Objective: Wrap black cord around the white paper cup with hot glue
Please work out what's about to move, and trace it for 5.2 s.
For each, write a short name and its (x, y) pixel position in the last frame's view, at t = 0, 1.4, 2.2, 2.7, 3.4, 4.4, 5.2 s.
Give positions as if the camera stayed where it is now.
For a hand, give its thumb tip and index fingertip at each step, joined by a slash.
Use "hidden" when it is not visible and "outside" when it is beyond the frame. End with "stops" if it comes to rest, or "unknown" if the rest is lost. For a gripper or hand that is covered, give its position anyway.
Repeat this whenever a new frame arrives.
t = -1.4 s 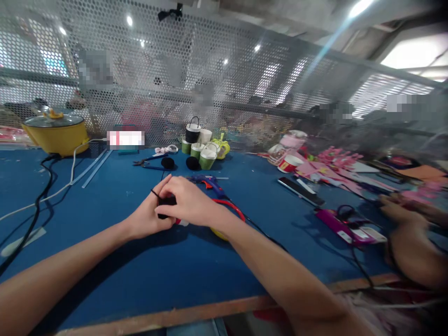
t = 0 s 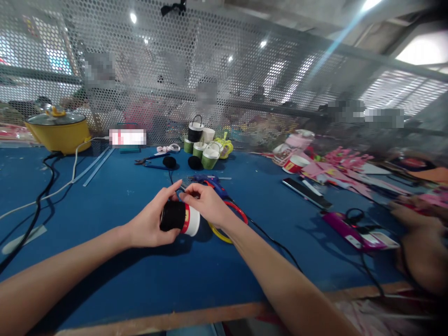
white paper cup wrapped in black cord with red band: (180, 217) (181, 214) (181, 209) (177, 209) (179, 215) (189, 236) (185, 225)
ball of black cord: (169, 162) (169, 162) (169, 162) (169, 162) (169, 162) (176, 194) (155, 185)
left hand: (176, 227)/(183, 181) (183, 220)/(183, 200) (183, 219)/(183, 196) (182, 214)/(177, 194) (181, 221)/(180, 200) (185, 247)/(193, 194) (184, 235)/(185, 186)
right hand: (179, 193)/(185, 199) (183, 191)/(188, 196) (184, 187)/(186, 194) (183, 190)/(186, 197) (175, 185)/(178, 187) (178, 205)/(170, 191) (180, 170)/(180, 166)

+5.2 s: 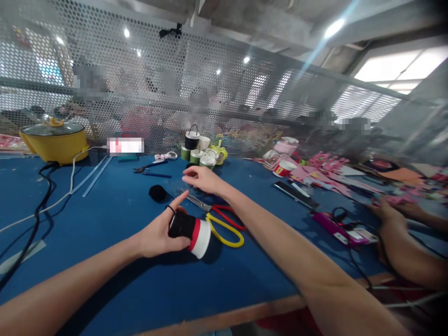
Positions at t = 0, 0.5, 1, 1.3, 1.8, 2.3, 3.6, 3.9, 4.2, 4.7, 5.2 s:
white paper cup wrapped in black cord with red band: (190, 231) (198, 252) (193, 238) (189, 226) (191, 234) (192, 228) (189, 222) (190, 226) (191, 228) (184, 221) (174, 214)
ball of black cord: (158, 193) (145, 195) (171, 160) (180, 171) (178, 166) (175, 164) (176, 162) (179, 170) stops
left hand: (189, 241)/(186, 193) (192, 266)/(201, 205) (193, 250)/(191, 194) (190, 234)/(175, 181) (193, 242)/(178, 187) (192, 238)/(173, 180) (186, 234)/(171, 175) (187, 236)/(175, 178) (187, 238)/(175, 181) (184, 231)/(171, 179) (176, 218)/(163, 177)
right hand: (180, 177)/(179, 173) (143, 200)/(141, 192) (177, 166)/(175, 170) (210, 180)/(211, 183) (177, 166)/(173, 164) (202, 176)/(204, 177) (170, 144)/(171, 141) (164, 143)/(159, 138) (179, 150)/(177, 153) (209, 192)/(210, 188) (212, 202)/(213, 205)

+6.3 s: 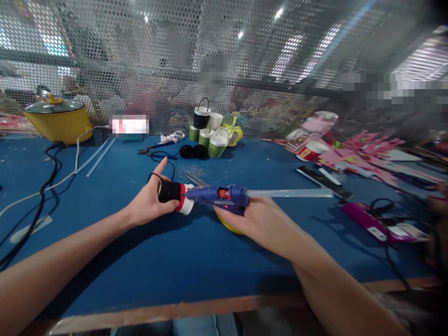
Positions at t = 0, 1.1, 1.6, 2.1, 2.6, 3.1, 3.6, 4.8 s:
white paper cup wrapped in black cord with red band: (175, 195) (178, 201) (180, 204) (180, 204) (178, 200) (177, 198) (180, 202) (179, 206)
blue hot glue gun: (221, 197) (225, 189) (225, 186) (226, 188) (225, 196) (221, 203) (221, 187) (229, 176)
left hand: (177, 201)/(167, 158) (177, 210)/(176, 160) (176, 214)/(182, 164) (176, 214)/(180, 164) (177, 210)/(176, 161) (176, 208)/(174, 161) (178, 211)/(178, 162) (178, 214)/(180, 163)
right hand: (219, 206)/(219, 212) (220, 200)/(240, 213) (222, 198)/(242, 212) (222, 199)/(244, 213) (221, 206)/(233, 219) (220, 212)/(232, 226) (218, 197)/(241, 210) (169, 202)/(172, 201)

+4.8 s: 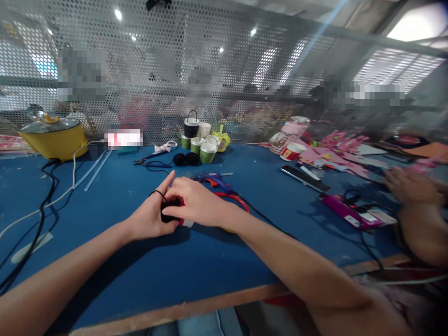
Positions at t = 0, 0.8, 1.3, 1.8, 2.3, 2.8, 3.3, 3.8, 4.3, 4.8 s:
white paper cup wrapped in black cord with red band: (176, 212) (184, 220) (185, 220) (186, 219) (184, 211) (182, 211) (182, 211) (182, 214) (184, 216) (182, 211)
left hand: (176, 220)/(175, 172) (180, 230)/(183, 178) (181, 231)/(190, 200) (180, 230)/(187, 183) (188, 225)/(175, 175) (185, 215)/(173, 176) (186, 216)/(174, 177) (184, 217)/(179, 181) (183, 225)/(183, 188) (182, 220)/(180, 180)
right hand: (167, 208)/(170, 208) (182, 190)/(190, 196) (178, 196)/(190, 200) (184, 194)/(188, 200) (183, 189)/(187, 194) (181, 192)/(185, 197) (180, 194)/(184, 197) (180, 191)/(182, 193) (167, 166)/(170, 170) (216, 180)/(220, 182)

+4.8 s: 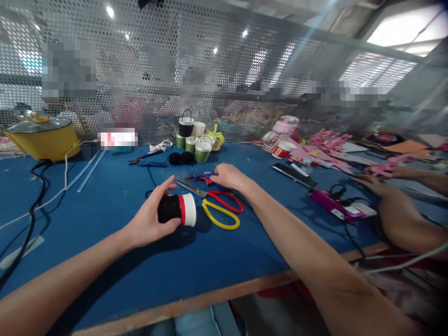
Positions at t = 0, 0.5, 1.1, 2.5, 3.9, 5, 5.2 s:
blue hot glue gun: (204, 176) (209, 165) (215, 170) (210, 195) (211, 191) (213, 196) (213, 198)
left hand: (176, 218)/(175, 178) (174, 220)/(181, 182) (172, 213)/(171, 180) (171, 214)/(173, 180) (171, 222)/(182, 183) (171, 221)/(179, 179) (171, 219)/(177, 178)
right hand: (210, 177)/(214, 179) (213, 178)/(212, 172) (213, 185)/(216, 186) (211, 204)/(219, 210) (211, 200)/(224, 210) (213, 203)/(216, 210) (214, 206)/(218, 213)

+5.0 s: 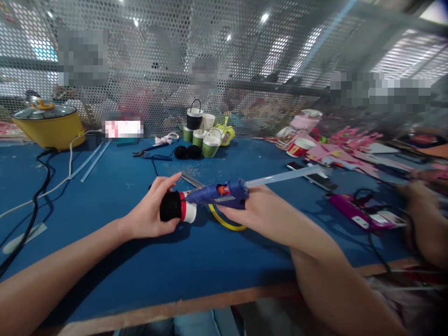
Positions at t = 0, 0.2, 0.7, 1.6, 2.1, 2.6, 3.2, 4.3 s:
white paper cup wrapped in black cord with red band: (178, 207) (177, 206) (176, 204) (178, 205) (180, 208) (179, 208) (181, 208) (187, 219)
blue hot glue gun: (221, 194) (221, 197) (219, 201) (220, 193) (217, 186) (221, 162) (206, 173) hidden
left hand: (174, 217)/(184, 174) (174, 216)/(182, 172) (175, 213)/(179, 171) (175, 214)/(181, 172) (175, 219)/(187, 176) (175, 218)/(185, 174) (176, 220)/(188, 179) (183, 230)/(190, 181)
right hand: (220, 202)/(223, 210) (222, 206)/(226, 214) (221, 210)/(224, 216) (219, 201)/(231, 212) (214, 196)/(228, 207) (218, 171)/(226, 177) (204, 171)/(207, 181) (196, 173)/(201, 178)

